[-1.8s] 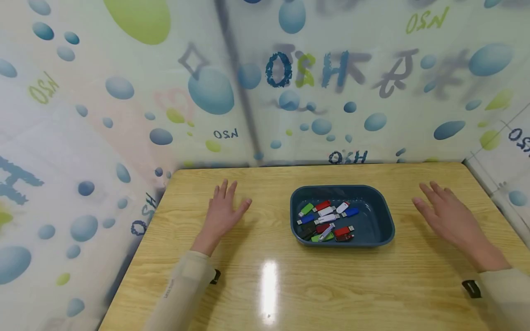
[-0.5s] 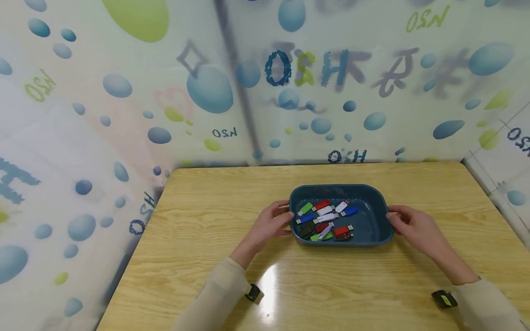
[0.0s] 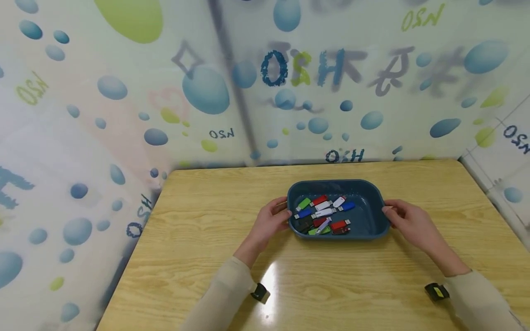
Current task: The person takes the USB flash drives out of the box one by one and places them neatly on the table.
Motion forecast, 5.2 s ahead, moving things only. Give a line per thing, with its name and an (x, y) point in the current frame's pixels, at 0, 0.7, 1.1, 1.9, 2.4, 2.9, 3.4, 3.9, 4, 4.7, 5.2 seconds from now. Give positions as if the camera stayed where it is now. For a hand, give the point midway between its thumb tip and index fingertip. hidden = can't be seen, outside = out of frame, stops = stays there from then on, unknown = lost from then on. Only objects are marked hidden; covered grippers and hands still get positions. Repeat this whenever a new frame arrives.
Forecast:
dark blue plastic box: (338, 210) (337, 198) (336, 196) (337, 196) (336, 196) (336, 197) (336, 196) (335, 196) (335, 196) (327, 193) (327, 193)
white and purple USB drive: (323, 225) (323, 225) (323, 225) (325, 211) (324, 195) (340, 193) (341, 193) (373, 198) (379, 200) (387, 224) (382, 232)
right hand: (379, 205) (376, 192) (377, 183) (314, 217) (317, 199) (329, 196) (332, 196) (361, 202) (368, 204) (378, 228) (376, 238)

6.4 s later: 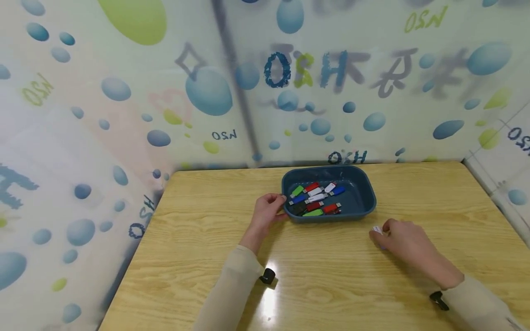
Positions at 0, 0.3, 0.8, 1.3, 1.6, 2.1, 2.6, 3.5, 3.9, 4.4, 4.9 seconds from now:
blue USB drive: (337, 190) (337, 190) (337, 190) (337, 190) (337, 190) (334, 191) (334, 191) (334, 192) (338, 188) (346, 188) (360, 191)
right hand: (375, 235) (381, 219) (366, 203) (341, 198) (334, 197) (329, 192) (329, 193) (329, 196) (331, 191) (339, 191) (354, 195)

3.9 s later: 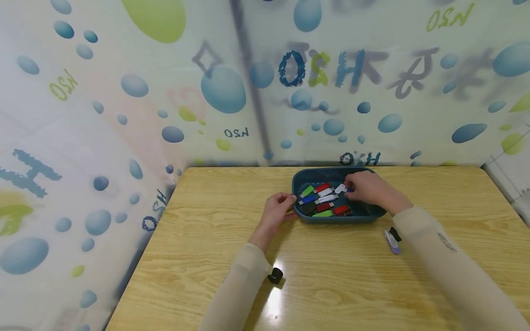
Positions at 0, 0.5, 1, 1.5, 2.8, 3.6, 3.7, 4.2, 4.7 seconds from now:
blue USB drive: (350, 189) (359, 189) (373, 193) (391, 200) (408, 234) (406, 238) (406, 238) (407, 244) (407, 244)
right hand: (342, 192) (351, 193) (367, 197) (384, 204) (402, 237) (401, 240) (401, 240) (405, 229) (391, 202)

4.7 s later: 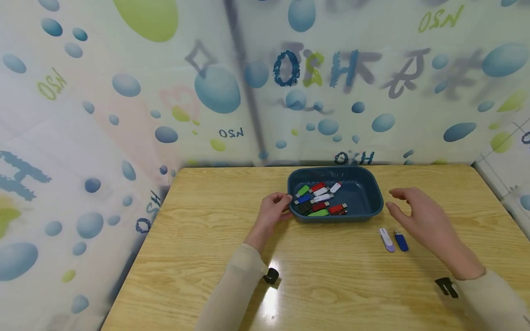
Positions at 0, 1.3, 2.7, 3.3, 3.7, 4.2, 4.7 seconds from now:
black USB drive: (305, 208) (305, 207) (307, 206) (324, 202) (339, 204) (360, 208) (384, 217)
right hand: (385, 201) (300, 209) (301, 210) (317, 208) (331, 208) (351, 213) (375, 220)

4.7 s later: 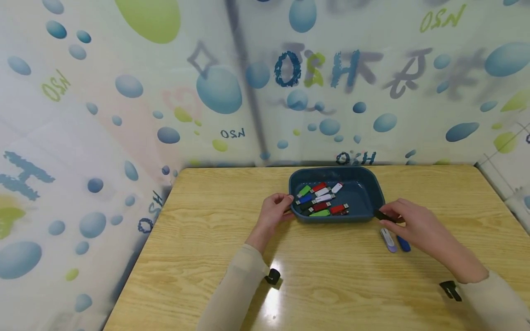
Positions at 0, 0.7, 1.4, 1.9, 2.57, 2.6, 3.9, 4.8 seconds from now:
black USB drive: (385, 217) (406, 223) (416, 232) (414, 234) (415, 234) (415, 234) hidden hidden
right hand: (377, 220) (401, 229) (414, 234) (413, 237) (414, 237) (414, 237) (346, 184) (336, 186)

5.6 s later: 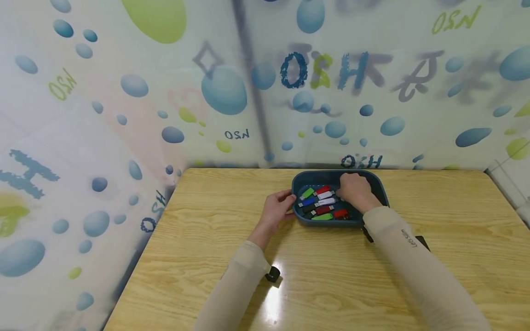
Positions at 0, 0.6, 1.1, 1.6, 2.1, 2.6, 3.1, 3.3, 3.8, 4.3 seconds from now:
white and red USB drive: (338, 193) (340, 191) (344, 188) (354, 188) (366, 190) (378, 194) (394, 196) (400, 198) (423, 204) (438, 216)
right hand: (337, 194) (338, 196) (343, 195) (348, 189) (358, 192) (372, 194) (386, 197) (393, 199) (416, 205) (431, 218)

